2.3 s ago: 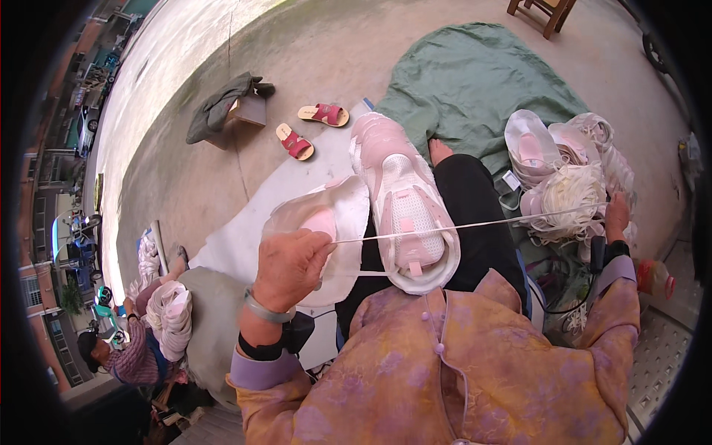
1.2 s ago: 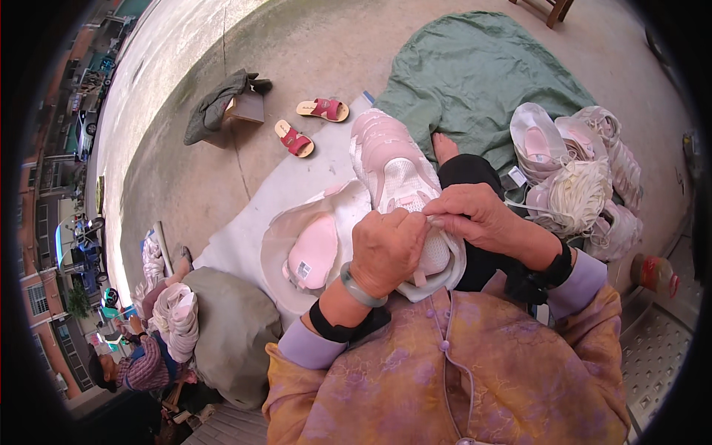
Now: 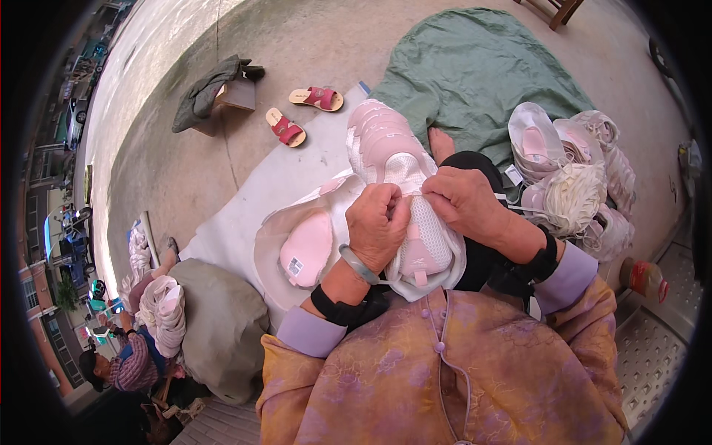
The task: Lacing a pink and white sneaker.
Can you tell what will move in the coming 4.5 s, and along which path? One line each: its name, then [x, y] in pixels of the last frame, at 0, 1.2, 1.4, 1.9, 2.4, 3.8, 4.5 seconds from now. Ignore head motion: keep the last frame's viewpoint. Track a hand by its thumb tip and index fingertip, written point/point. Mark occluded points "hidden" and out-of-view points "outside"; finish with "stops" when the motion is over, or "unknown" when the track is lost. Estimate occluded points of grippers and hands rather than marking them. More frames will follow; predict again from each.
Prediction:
white flat shoelace: [413, 192] [399, 196] [386, 202] [412, 196] [412, 198] [409, 188] [415, 195]
left hand: [405, 198]/[397, 195] [361, 199]/[360, 199] [198, 250]/[198, 251] [366, 221]/[369, 207] [158, 226]/[156, 216] unknown
right hand: [431, 197]/[432, 193] [436, 198]/[431, 186] [462, 204]/[453, 190] [471, 201]/[473, 197] [582, 169]/[580, 162] [665, 130]/[667, 137] [443, 195]/[445, 201]

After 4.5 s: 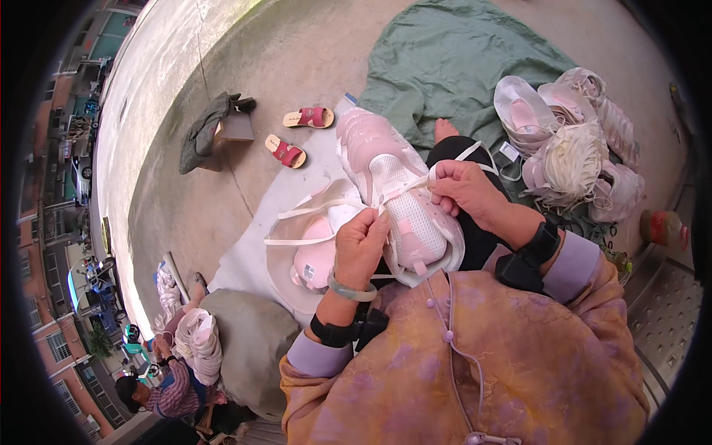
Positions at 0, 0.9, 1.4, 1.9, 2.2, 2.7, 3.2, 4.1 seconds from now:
white flat shoelace: [403, 189] [389, 195] [392, 195] [395, 195] [395, 193] [378, 194] [394, 194] [406, 203]
left hand: [383, 215]/[387, 229] [365, 213]/[372, 213] [368, 198]/[373, 200] [375, 198]/[377, 196] [377, 198]/[375, 194] [390, 217]/[374, 193] [392, 213]/[394, 191] [393, 213]/[381, 207]
right hand: [429, 184]/[433, 190] [417, 185]/[417, 180] [416, 188]/[425, 184] [417, 189]/[424, 185] [421, 186]/[427, 182] [398, 216]/[392, 206] [405, 209]/[406, 198] [473, 223]/[473, 221]

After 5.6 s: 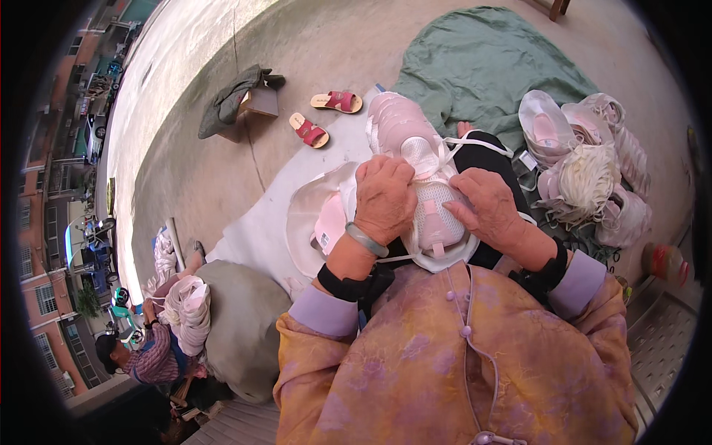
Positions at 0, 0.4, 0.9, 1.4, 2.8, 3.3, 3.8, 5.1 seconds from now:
pink and white sneaker upper: [429, 202] [427, 202] [429, 199] [432, 200] [430, 202] [441, 203] [444, 206] [453, 202]
white flat shoelace: [432, 179] [429, 183] [430, 190] [433, 190] [429, 188] [449, 190] [450, 185] [453, 163]
left hand: [405, 185]/[412, 170] [398, 184]/[400, 182] [383, 166]/[383, 164] [416, 192]/[409, 177] [413, 197]/[403, 202] [427, 183]/[425, 176] [440, 184]/[434, 183] [447, 172]/[437, 176]
right hand: [453, 204]/[456, 183] [455, 194]/[462, 187] [539, 242]/[540, 242] [594, 262]/[596, 268] [478, 213]/[480, 205] [448, 216]/[452, 166] [462, 193]/[456, 172] [467, 176]/[455, 169]

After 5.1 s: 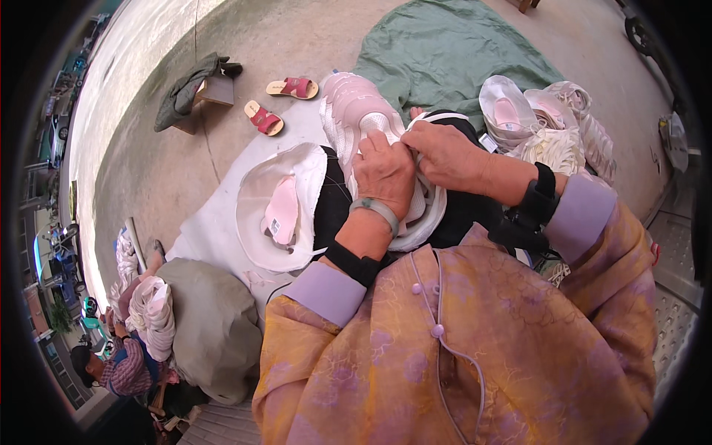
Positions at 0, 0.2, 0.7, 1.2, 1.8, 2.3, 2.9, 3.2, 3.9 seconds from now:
pink and white sneaker upper: [409, 182] [411, 182] [409, 183] [404, 181] [401, 174] [392, 159] [382, 159] stops
white flat shoelace: [409, 142] [412, 150] [400, 146] [399, 152] [403, 136] [406, 137] [369, 150] [375, 144] [379, 137]
left hand: [403, 152]/[392, 156] [405, 150]/[392, 154] [400, 156]/[390, 163] [394, 147]/[386, 151] [387, 139]/[384, 138] [385, 144]/[381, 144] [209, 320]/[211, 329] [246, 262]/[242, 264] [358, 160]/[350, 160]
right hand: [425, 155]/[411, 148] [423, 155]/[410, 148] [416, 158]/[411, 151] [408, 159]/[394, 138] [407, 137]/[403, 101] [408, 139]/[411, 102] [403, 156]/[403, 119] [411, 151]/[412, 124] [394, 102]/[390, 112]

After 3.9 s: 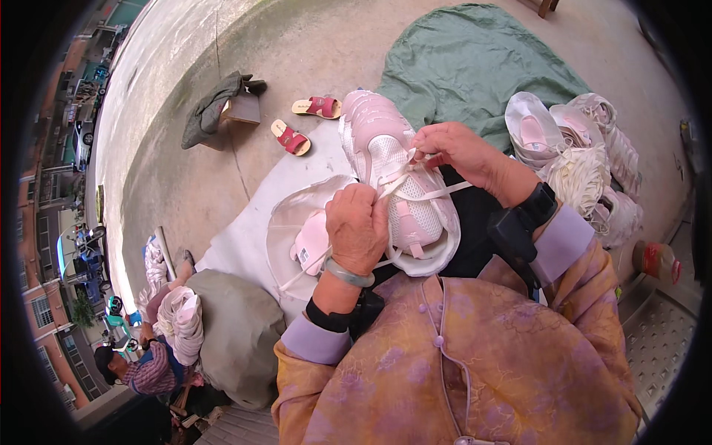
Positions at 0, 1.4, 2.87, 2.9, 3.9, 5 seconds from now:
white flat shoelace: [403, 178] [401, 196] [408, 188] [410, 189] [414, 216] [476, 224]
left hand: [382, 200]/[374, 201] [347, 299]/[345, 294] [178, 276]/[178, 269] [182, 269]/[182, 261] [416, 221]/[392, 168] [439, 271]/[445, 253]
right hand: [416, 142]/[413, 151] [418, 199]/[422, 171] [644, 176]/[644, 169] [634, 174]/[634, 169] [424, 216]/[408, 212] [586, 88]/[572, 74]

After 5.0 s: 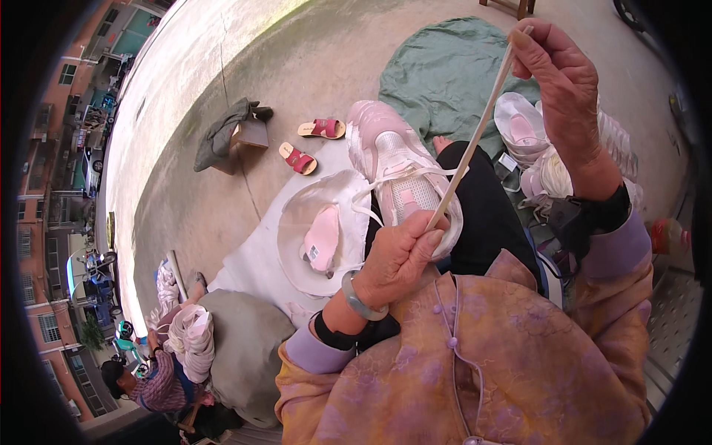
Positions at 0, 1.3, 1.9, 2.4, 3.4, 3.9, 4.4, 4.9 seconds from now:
white flat shoelace: [456, 178] [475, 188] [423, 173] [415, 194] [461, 197] [415, 193] [410, 179] [416, 185]
left hand: [433, 233]/[438, 219] [428, 230]/[425, 236] [451, 222]/[440, 227] [469, 232]/[456, 235] [489, 241]/[474, 240] [495, 246]/[483, 240] [491, 244]/[478, 240] [489, 246]/[483, 240]
right hand: [522, 46]/[510, 41] [566, 44]/[571, 51] [443, 177]/[445, 169] [411, 167]/[413, 160] [412, 172]/[411, 170] [409, 154]/[411, 151] [396, 139]/[403, 137] [424, 170]/[421, 163]

